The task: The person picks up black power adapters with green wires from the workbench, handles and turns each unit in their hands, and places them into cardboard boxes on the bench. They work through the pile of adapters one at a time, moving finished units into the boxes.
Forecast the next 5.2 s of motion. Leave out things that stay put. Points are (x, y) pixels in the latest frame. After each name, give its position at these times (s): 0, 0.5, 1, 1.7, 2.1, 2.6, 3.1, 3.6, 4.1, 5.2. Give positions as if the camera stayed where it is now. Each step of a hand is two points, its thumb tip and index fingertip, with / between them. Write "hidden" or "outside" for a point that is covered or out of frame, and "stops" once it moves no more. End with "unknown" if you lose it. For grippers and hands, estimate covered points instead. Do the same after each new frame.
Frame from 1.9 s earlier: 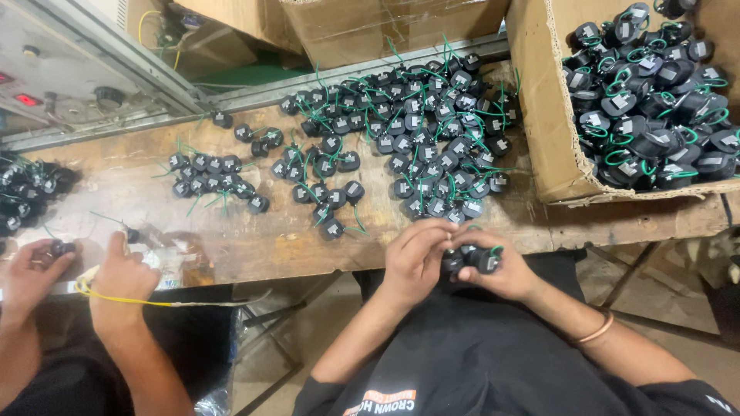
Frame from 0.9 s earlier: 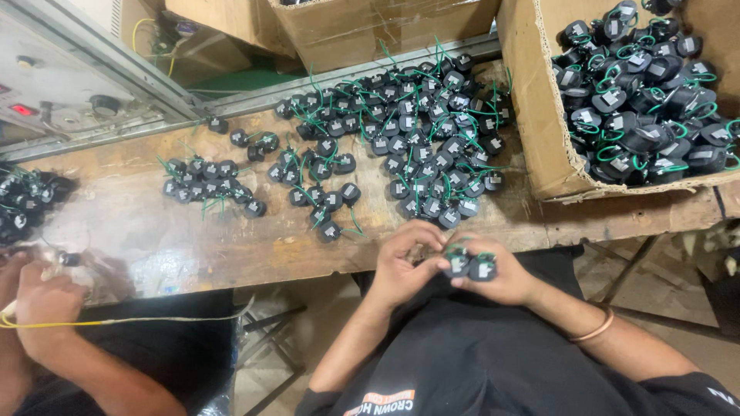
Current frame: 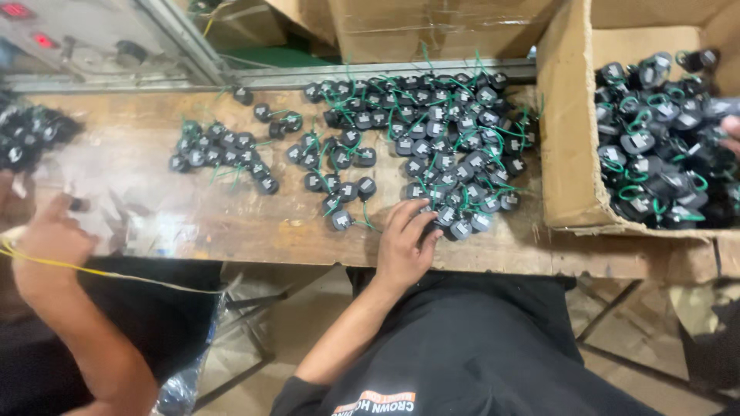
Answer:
black adapter with green wire: (430, 230) (425, 232) (420, 232) (477, 262) (470, 278) (486, 265) (484, 275) (483, 279) (471, 282) (484, 280)
black adapter with green wire: (341, 220) (341, 220) (341, 220) (341, 220) (341, 220) (384, 233) (466, 273) (466, 273) (462, 277) (476, 272)
black adapter with green wire: (332, 205) (332, 205) (332, 205) (332, 205) (332, 205) (332, 205) (332, 205) (333, 204) (360, 223) (455, 277)
left hand: (438, 233)/(433, 214) (438, 235)/(431, 216) (427, 227)/(420, 216) (467, 275)/(460, 261) (432, 263)/(419, 249) (390, 241)/(387, 231) (458, 278)/(459, 266) (345, 210)/(337, 207) (366, 224)/(360, 205) (452, 266)/(452, 256)
right hand: (659, 128)/(677, 101) (650, 124)/(667, 95) (655, 163)/(677, 142) (461, 281)/(467, 257) (459, 288)/(462, 267) (461, 271)/(470, 245) (463, 284)/(463, 268) (455, 285)/(454, 260) (456, 284)/(443, 279) (460, 292)/(462, 264)

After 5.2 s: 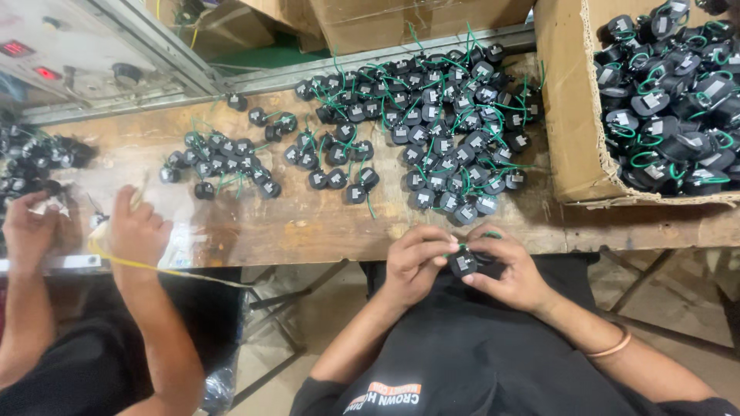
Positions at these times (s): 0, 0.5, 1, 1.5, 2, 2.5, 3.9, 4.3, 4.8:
black adapter with green wire: (490, 266) (487, 267) (487, 263) (488, 255) (488, 255) (487, 255) (496, 232) (490, 245) (499, 238)
black adapter with green wire: (464, 263) (467, 266) (497, 269) (502, 264) (487, 267) (501, 265) (511, 248) (507, 259) (518, 251)
black adapter with green wire: (336, 179) (336, 179) (342, 194) (340, 206) (458, 261) (466, 257) (485, 239) (475, 247) (488, 243)
black adapter with green wire: (355, 194) (355, 194) (348, 211) (352, 209) (347, 209) (347, 209) (470, 259) (460, 265) (474, 259)
black adapter with green wire: (318, 179) (318, 179) (318, 179) (318, 179) (318, 179) (318, 179) (318, 179) (318, 179) (328, 203)
left hand: (453, 255)/(452, 245) (436, 239)/(422, 236) (360, 208)/(346, 190) (349, 197)/(346, 192) (436, 247)/(445, 241) (454, 270)/(448, 260) (457, 253)/(455, 242) (457, 254)/(444, 248) (338, 194)/(325, 186)
right hand: (466, 280)/(467, 251) (471, 281)/(468, 253) (469, 280)/(474, 271) (475, 269)/(471, 254) (464, 277)/(458, 246) (466, 273)/(466, 251) (488, 255)/(481, 225) (479, 267)/(471, 242) (493, 259)/(482, 230)

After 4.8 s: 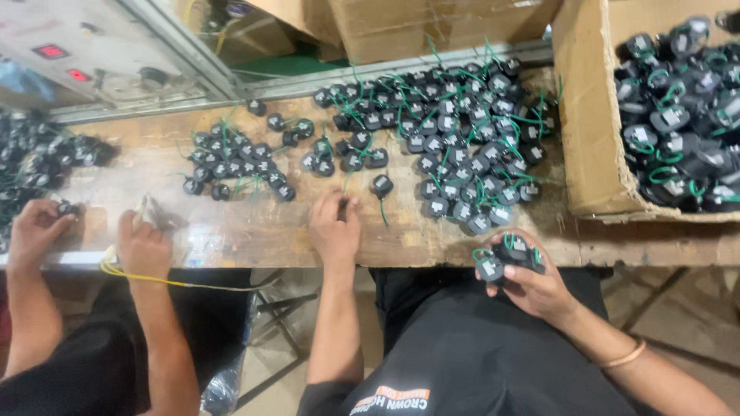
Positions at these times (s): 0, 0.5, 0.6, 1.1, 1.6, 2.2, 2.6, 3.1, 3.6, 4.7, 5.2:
black adapter with green wire: (515, 248) (509, 242) (508, 245) (512, 247) (639, 237) hidden hidden hidden hidden hidden hidden
black adapter with green wire: (534, 261) (525, 258) (523, 264) (526, 266) (652, 260) hidden hidden hidden hidden hidden hidden
black adapter with green wire: (503, 253) (496, 248) (499, 257) (496, 254) (616, 235) hidden hidden hidden hidden hidden hidden
black adapter with green wire: (489, 268) (479, 236) (479, 238) (481, 244) (589, 220) hidden hidden hidden hidden hidden hidden
black adapter with green wire: (343, 208) (476, 276) (482, 270) (480, 274) (580, 239) hidden hidden hidden hidden hidden hidden
black adapter with green wire: (382, 185) (382, 185) (382, 185) (382, 185) (382, 185) (382, 185) (380, 189) (478, 275) (479, 279) (487, 275) (492, 271)
black adapter with green wire: (436, 208) (436, 208) (436, 208) (436, 208) (436, 208) (436, 208) (436, 208) (436, 208) (436, 208) (473, 268) (473, 271)
left hand: (354, 199)/(341, 191) (471, 264)/(464, 251) (489, 255)/(480, 245) (482, 268)/(460, 258) (392, 217)/(376, 209) (367, 206)/(364, 200) (360, 199)/(358, 195) (479, 248)/(477, 241) (477, 284)/(469, 266) (470, 244)/(471, 238) (464, 245)/(455, 246)
right hand: (508, 269)/(497, 239) (497, 272)/(495, 227) (494, 277)/(494, 232) (495, 278)/(500, 239) (593, 254)/(619, 221) outside (526, 260)/(526, 251) (468, 290)/(467, 265) (474, 295)/(464, 284) (469, 286)/(461, 251) (473, 285)/(473, 260)

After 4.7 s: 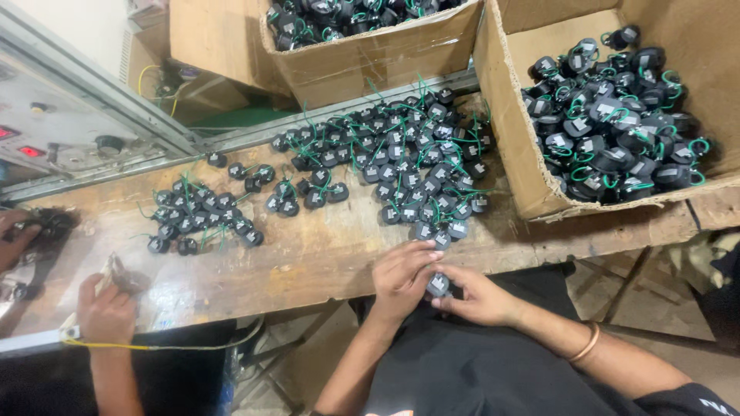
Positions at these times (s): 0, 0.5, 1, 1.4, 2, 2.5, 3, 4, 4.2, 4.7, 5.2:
black adapter with green wire: (437, 284) (438, 287) (449, 285) (453, 268) (456, 285) (570, 243) hidden hidden hidden hidden hidden
black adapter with green wire: (390, 215) (390, 215) (387, 233) (398, 271) (442, 292) (569, 250) hidden hidden hidden hidden hidden
bunch of black adapters: (217, 214) (217, 214) (217, 214) (217, 214) (217, 214) (217, 214) (217, 214) (341, 195) (348, 203) stops
bunch of black adapters: hidden hidden hidden hidden hidden hidden (153, 204) (153, 204) (153, 204) (193, 183) (274, 192)
left hand: (429, 262)/(427, 256) (425, 263)/(417, 265) (402, 230)/(382, 225) (404, 266)/(405, 255) (444, 287)/(428, 280) (373, 255)/(367, 252) (262, 233)/(250, 233) (368, 200)/(339, 177) (348, 204)/(327, 182) (206, 144)/(173, 141) (308, 187)/(272, 167)
right hand: (437, 302)/(425, 269) (440, 300)/(436, 277) (446, 300)/(432, 272) (442, 289)/(433, 260) (436, 302)/(433, 281) (520, 259)/(530, 238) (580, 195)/(588, 180) (394, 295)/(384, 293) stops

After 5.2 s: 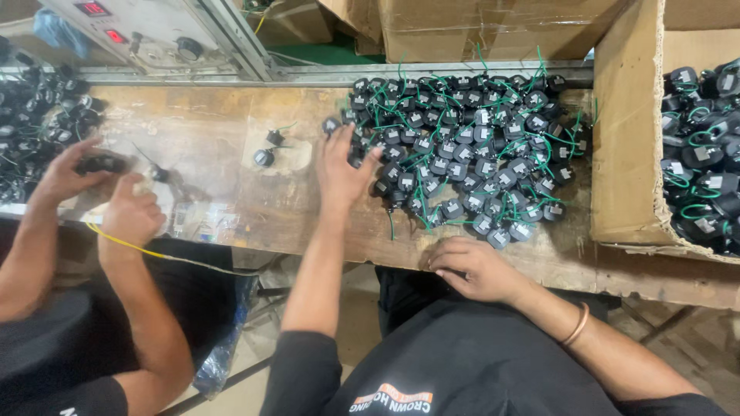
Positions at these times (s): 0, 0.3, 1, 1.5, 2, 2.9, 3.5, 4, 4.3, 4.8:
black adapter with green wire: (275, 138) (275, 138) (284, 129) (334, 185) stops
black adapter with green wire: hidden hidden hidden (345, 209) (334, 220) (496, 273) (498, 284) (485, 282) (511, 284) (506, 282)
left hand: (384, 143)/(352, 113) (391, 176)/(363, 151) (309, 97)/(281, 85) (347, 198)/(336, 176) (345, 221)/(331, 213) (500, 279)/(487, 272) (475, 283)/(488, 278) (482, 276)/(473, 277) (373, 236)/(370, 233) (346, 220)/(348, 208)
right hand: (440, 274)/(435, 269) (440, 274)/(435, 269) (441, 276)/(436, 271) (442, 277)/(437, 273) (496, 300)/(489, 292) (487, 287)/(480, 238) (489, 298)/(486, 265) (485, 293)/(483, 265) (485, 294)/(498, 274) (492, 288)/(485, 261)

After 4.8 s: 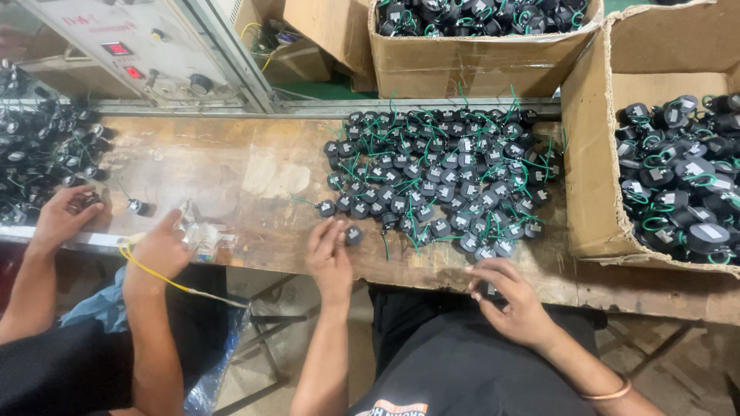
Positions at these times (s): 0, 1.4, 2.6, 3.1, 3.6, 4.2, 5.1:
black adapter with green wire: (490, 290) (491, 294) (680, 159) hidden hidden hidden hidden
black adapter with green wire: (351, 236) (473, 290) (652, 175) hidden hidden hidden hidden
black adapter with green wire: (388, 220) (388, 220) (395, 221) (382, 242) (468, 287) (473, 292) (462, 306)
left hand: (341, 235)/(343, 223) (459, 290)/(461, 281) (401, 245)/(411, 231) (389, 238)/(382, 228) (457, 281)/(462, 266) (460, 283)/(461, 276) (464, 297)/(458, 278)
right hand: (478, 297)/(470, 270) (465, 305)/(467, 279) (667, 193)/(700, 147) (578, 268)/(576, 242) (466, 304)/(462, 247) (467, 301)/(458, 275) (459, 317)/(458, 293)

